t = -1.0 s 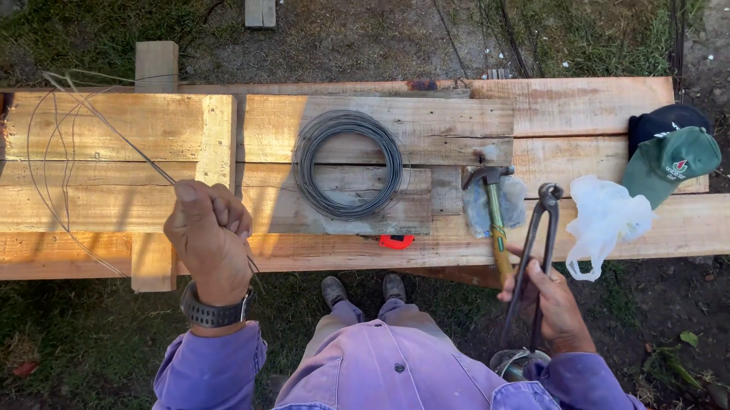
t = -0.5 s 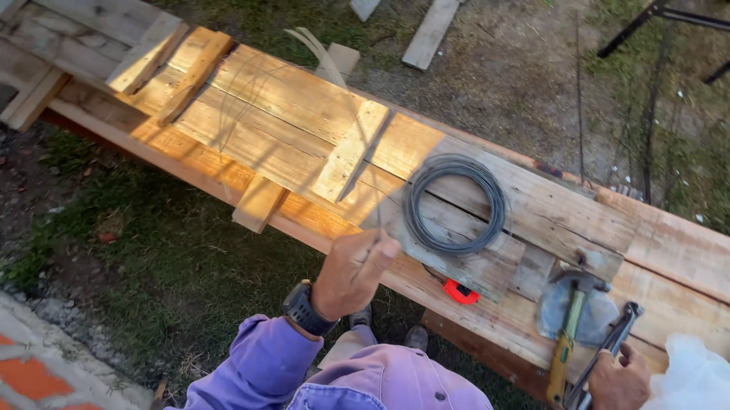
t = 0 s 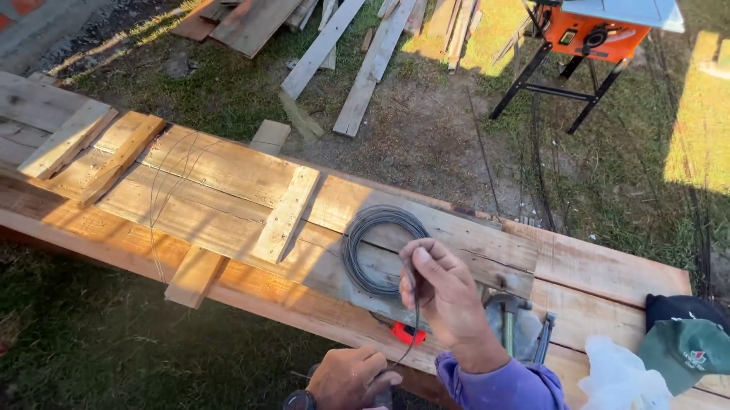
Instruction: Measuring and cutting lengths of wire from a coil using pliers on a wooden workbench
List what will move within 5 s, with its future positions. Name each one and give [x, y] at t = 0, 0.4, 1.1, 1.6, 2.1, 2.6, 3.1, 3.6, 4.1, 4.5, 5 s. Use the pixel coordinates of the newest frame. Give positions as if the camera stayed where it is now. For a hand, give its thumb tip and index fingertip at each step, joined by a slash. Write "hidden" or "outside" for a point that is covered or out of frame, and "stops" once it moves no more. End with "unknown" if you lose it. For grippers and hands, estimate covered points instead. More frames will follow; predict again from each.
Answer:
cut lengths of thin wire: [415, 319] [241, 352] [130, 373] outside outside outside outside outside outside outside outside
left hand: [400, 380]/[375, 374] [314, 379]/[312, 317] [160, 395]/[181, 356] outside outside outside outside outside outside outside outside
right hand: [417, 253]/[407, 257] [366, 319]/[361, 336] outside outside outside outside outside outside outside outside outside

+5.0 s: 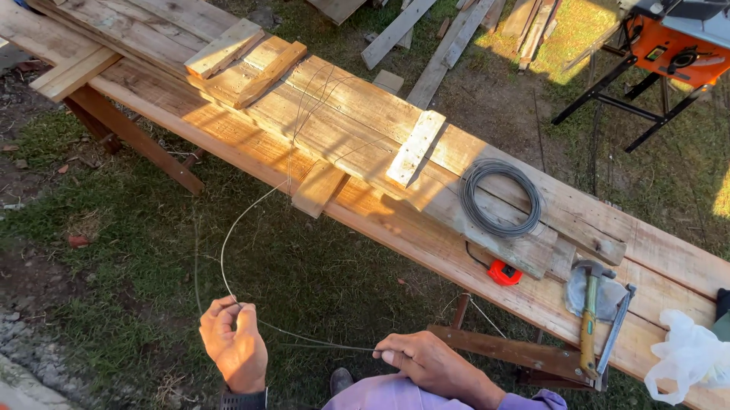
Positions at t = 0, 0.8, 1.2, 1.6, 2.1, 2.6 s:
cut lengths of thin wire: [242, 310] [316, 214] [416, 186] [485, 161] [540, 193] [574, 252]
left hand: [248, 307]/[254, 309] [320, 171]/[309, 172] [461, 175]/[440, 156] [505, 169]/[506, 173] [552, 172]/[547, 197] [535, 291]/[529, 312]
right hand: [383, 353]/[373, 358] [442, 309]/[430, 309] [503, 279]/[490, 275] [541, 270]/[519, 273] [546, 270]/[534, 262] [602, 239]/[594, 245]

